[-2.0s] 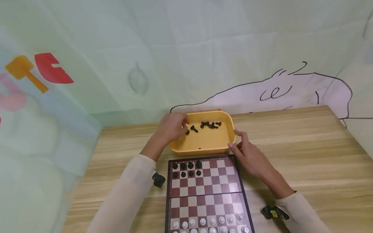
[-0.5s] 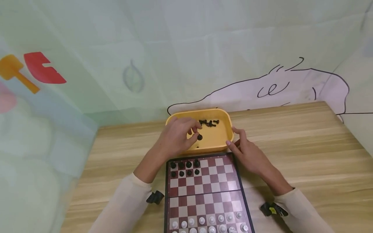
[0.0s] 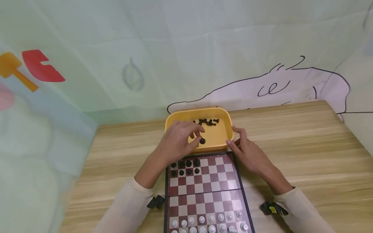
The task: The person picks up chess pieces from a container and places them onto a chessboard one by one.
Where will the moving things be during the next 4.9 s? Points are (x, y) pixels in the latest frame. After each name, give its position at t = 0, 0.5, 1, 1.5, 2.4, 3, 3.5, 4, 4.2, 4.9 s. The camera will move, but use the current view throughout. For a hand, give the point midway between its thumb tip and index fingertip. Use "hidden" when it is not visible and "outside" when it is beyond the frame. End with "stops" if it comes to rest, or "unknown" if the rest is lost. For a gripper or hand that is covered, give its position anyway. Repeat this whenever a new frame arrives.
tall black chess piece: (202, 140) (203, 145) (203, 151) (203, 159) stops
left hand: (195, 134) (196, 139) (196, 146) (198, 153) (200, 156) (199, 156) (198, 156) (191, 153) (188, 150) (183, 139)

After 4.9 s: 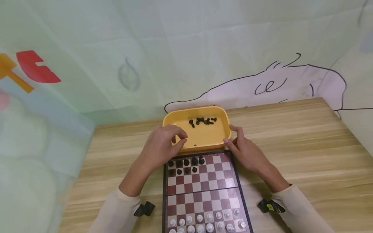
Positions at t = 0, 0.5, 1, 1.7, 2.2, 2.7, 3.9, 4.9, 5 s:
black chess pawn: (191, 123) (191, 123) (191, 123) (191, 123) (191, 123) hidden (198, 126) hidden hidden
left hand: (180, 138) (178, 131) (181, 125) (184, 119) (188, 117) (189, 121) (188, 126) (194, 132) (193, 132)

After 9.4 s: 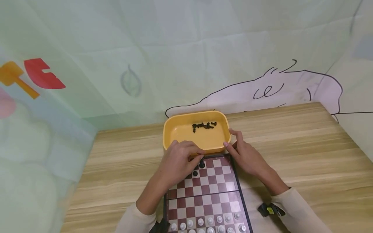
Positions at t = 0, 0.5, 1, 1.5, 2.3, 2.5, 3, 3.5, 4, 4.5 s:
left hand: (197, 154) (197, 157) (195, 159) (196, 164) (197, 168) (197, 169) (196, 169) (196, 169) (194, 169) (190, 172)

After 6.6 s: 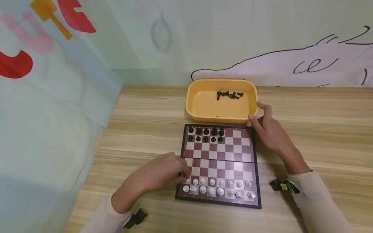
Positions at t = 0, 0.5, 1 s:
left hand: (180, 179) (181, 172) (193, 126)

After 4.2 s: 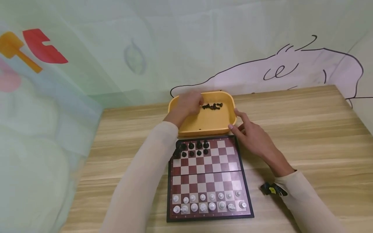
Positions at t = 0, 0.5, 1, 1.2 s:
left hand: (188, 105) (187, 111) (188, 115) unknown

